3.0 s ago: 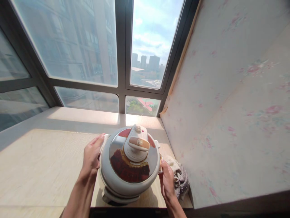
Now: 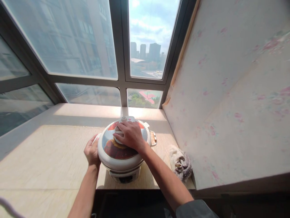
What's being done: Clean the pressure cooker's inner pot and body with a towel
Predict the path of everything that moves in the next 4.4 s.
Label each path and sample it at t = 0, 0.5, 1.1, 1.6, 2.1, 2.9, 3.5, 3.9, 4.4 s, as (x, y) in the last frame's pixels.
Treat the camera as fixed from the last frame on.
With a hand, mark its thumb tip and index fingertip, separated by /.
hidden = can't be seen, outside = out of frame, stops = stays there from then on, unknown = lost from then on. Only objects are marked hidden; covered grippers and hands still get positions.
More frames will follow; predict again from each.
left hand: (100, 138)/(98, 135) (100, 137)/(98, 135) (98, 139)/(98, 134) (96, 142)/(98, 136) (96, 143)/(97, 137) (94, 144)/(98, 137) (96, 143)/(99, 137) (96, 144)/(95, 149) (95, 144)/(95, 146)

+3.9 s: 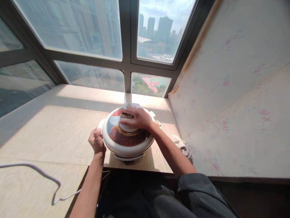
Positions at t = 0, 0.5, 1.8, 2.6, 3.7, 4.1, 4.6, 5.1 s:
round cooker lid with handle: (128, 130) (128, 129) (128, 131) (127, 126) (158, 90) (158, 100) (160, 110) (160, 114)
right hand: (120, 122)/(118, 114) (120, 122)/(118, 114) (119, 117)/(122, 113) (127, 113)/(123, 104) (160, 77)/(164, 73) (159, 92)/(162, 89) (159, 103)/(161, 101) (160, 108)/(161, 106)

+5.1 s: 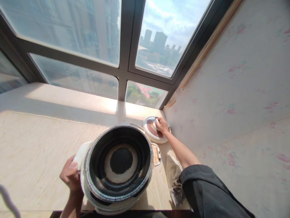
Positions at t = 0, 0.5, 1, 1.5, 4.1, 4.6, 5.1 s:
round cooker lid with handle: (156, 129) (157, 131) (157, 131) (157, 131) (159, 135) stops
dark inner pot: (120, 163) (120, 163) (120, 163) (120, 163) (85, 147) (80, 151) (50, 169)
right hand: (157, 123)/(157, 121) (156, 125)/(157, 123) (156, 126)/(156, 124) (159, 130)/(159, 127) (119, 137)/(119, 136) (109, 137)/(115, 140) (114, 160)/(131, 129)

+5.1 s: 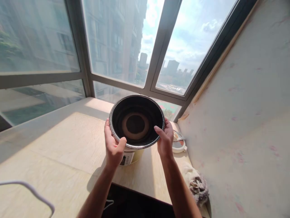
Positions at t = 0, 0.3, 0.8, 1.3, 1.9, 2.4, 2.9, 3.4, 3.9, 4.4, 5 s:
dark inner pot: (137, 122) (171, 137) (180, 164) (172, 171) (169, 170) (167, 169) (165, 167) (164, 167) (165, 167) (165, 167) (167, 168)
beige patterned towel: (196, 185) (196, 185) (196, 185) (196, 185) (196, 185) (196, 185) (196, 185) (196, 185) (202, 195) (201, 197) (198, 191)
left hand: (125, 136)/(109, 119) (159, 152)/(140, 129) (170, 175)/(160, 150) (163, 182)/(154, 158) (160, 179)/(151, 158) (159, 175)/(150, 158) (157, 175)/(150, 160) stops
right hand: (156, 126)/(161, 117) (194, 149)/(201, 140) (201, 179)/(205, 170) (191, 184)/(195, 176) (187, 182)/(191, 174) (185, 183)/(190, 172) (199, 182)/(199, 172) (185, 177)/(187, 168) (185, 177)/(187, 173) (183, 178)/(186, 174) (192, 181)/(195, 175)

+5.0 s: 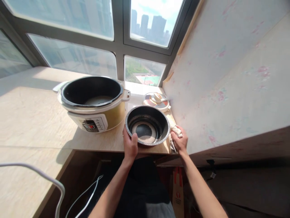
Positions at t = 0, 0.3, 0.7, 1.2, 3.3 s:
beige patterned towel: (176, 136) (186, 120) (129, 120) hidden (126, 123)
right hand: (172, 131)/(175, 126) (197, 115)/(198, 115) (146, 114)/(146, 110) unknown

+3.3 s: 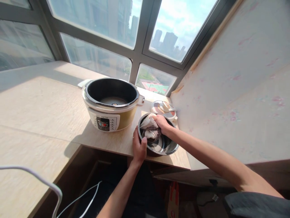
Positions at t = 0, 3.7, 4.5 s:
dark inner pot: (158, 134) (159, 149) (161, 136)
beige patterned towel: (151, 128) (109, 167) (129, 149)
left hand: (144, 137)/(139, 126) (123, 174)/(117, 153) (132, 153)/(125, 147)
right hand: (150, 117)/(152, 119) (98, 189)/(82, 166) (174, 143)/(175, 136)

